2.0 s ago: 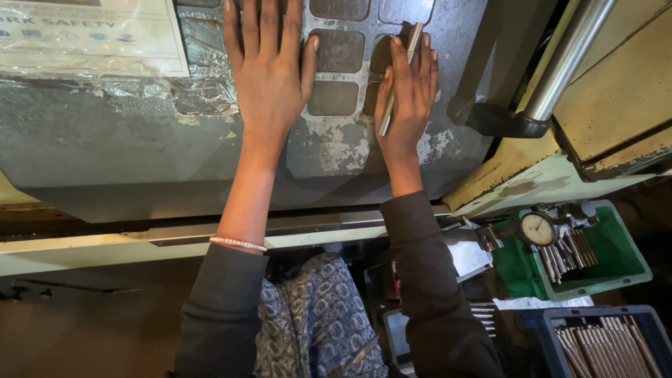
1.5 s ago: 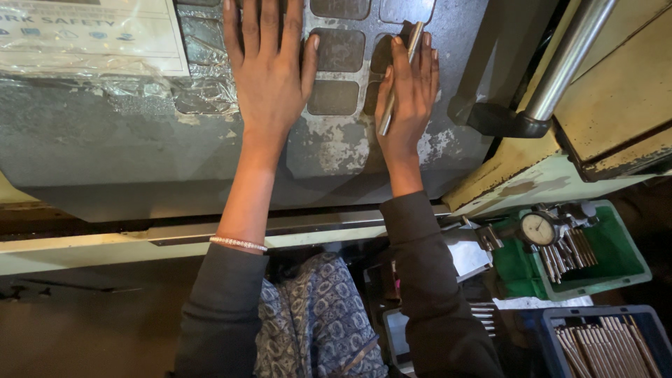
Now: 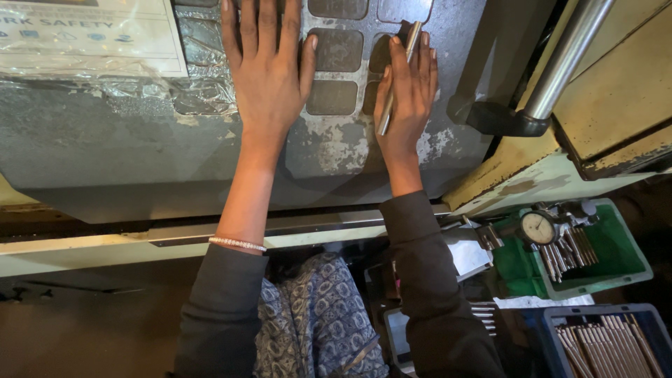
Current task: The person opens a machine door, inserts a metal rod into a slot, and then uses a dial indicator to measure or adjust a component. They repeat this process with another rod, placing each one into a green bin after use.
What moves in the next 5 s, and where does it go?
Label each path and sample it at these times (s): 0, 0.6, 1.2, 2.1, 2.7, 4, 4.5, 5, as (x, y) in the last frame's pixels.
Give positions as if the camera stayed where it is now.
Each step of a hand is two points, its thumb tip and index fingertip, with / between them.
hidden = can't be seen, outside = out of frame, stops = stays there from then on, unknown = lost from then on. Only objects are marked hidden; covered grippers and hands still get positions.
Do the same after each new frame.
plain steel rod: (399, 79) (398, 80) (399, 80) (400, 79) (400, 79) (403, 104) (479, 165) (585, 199)
right hand: (390, 69)/(397, 40) (390, 69)/(396, 41) (390, 69)/(396, 40) (391, 68)/(398, 40) (391, 69)/(398, 39) (395, 97)/(400, 68) (471, 151)/(501, 126) (596, 180)/(621, 155)

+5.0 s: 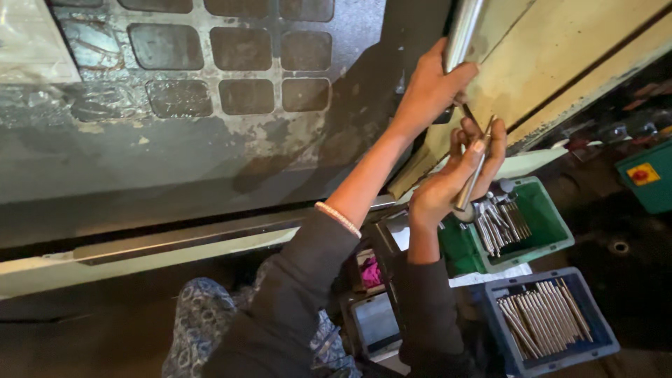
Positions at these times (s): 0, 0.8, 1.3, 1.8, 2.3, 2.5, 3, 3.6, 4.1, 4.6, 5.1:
gray sliding machine door: (222, 116) (227, 110) (224, 107) (223, 106) (195, 107) (158, 105) outside outside outside outside outside
plain steel rod: (477, 165) (480, 152) (461, 153) (465, 153) (452, 156) (440, 157) (364, 155) (256, 136) (181, 92) (180, 60) (199, 39)
machined steel rod: hidden hidden hidden hidden hidden hidden hidden (138, 34) (138, 34) (142, 38) (188, 63)
left hand: (475, 64)/(465, 54) (476, 59)/(463, 56) (475, 58)/(461, 53) (475, 56)/(460, 52) (449, 57)/(438, 47) (423, 56)/(413, 43) (243, 51)/(236, 59) outside outside outside outside
right hand: (481, 146)/(500, 123) (480, 133)/(496, 114) (462, 135)/(474, 116) (467, 135)/(475, 116) (451, 139)/(466, 120) (439, 140)/(443, 129) (368, 137)/(359, 131) (265, 111)/(240, 117) (193, 63)/(177, 80) (167, 32)/(159, 42) (217, 21)/(195, 26)

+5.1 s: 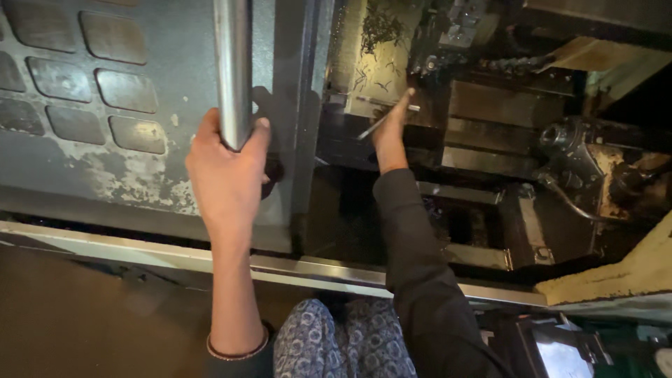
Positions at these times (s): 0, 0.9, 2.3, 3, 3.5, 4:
gray sliding machine door: (56, 138) (48, 130) (50, 131) (38, 129) (42, 138) (50, 157)
plain steel rod: (391, 104) (367, 106) (350, 102) (346, 100) (346, 102) (337, 103)
machined steel rod: (376, 124) (355, 130) (369, 132) (367, 127) (364, 134) (347, 193)
left hand: (262, 121)/(248, 124) (260, 116)/(245, 124) (258, 111)/(245, 120) (248, 107)/(232, 118) (250, 111)/(238, 126) (251, 115)/(238, 112)
right hand: (412, 91)/(390, 93) (368, 90)/(357, 102) (361, 104)/(366, 104) (358, 101)/(362, 102) (360, 105)/(365, 105) (343, 163)/(343, 161)

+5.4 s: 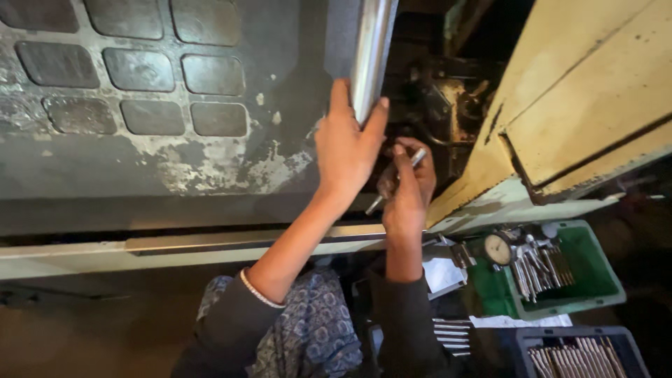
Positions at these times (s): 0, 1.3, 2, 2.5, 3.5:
gray sliding machine door: (127, 134) (290, 121) (289, 124) stops
machined steel rod: (396, 182) (639, 221) (638, 216) (645, 216) (649, 214)
left hand: (381, 100)/(360, 89) (535, 90)/(517, 64) (536, 92)/(515, 61) (536, 91)/(512, 60) (536, 93)/(517, 64)
right hand: (399, 148)/(402, 142) (647, 185)/(663, 172) (638, 183)/(635, 178) (642, 200)/(639, 178) (637, 187)/(647, 180)

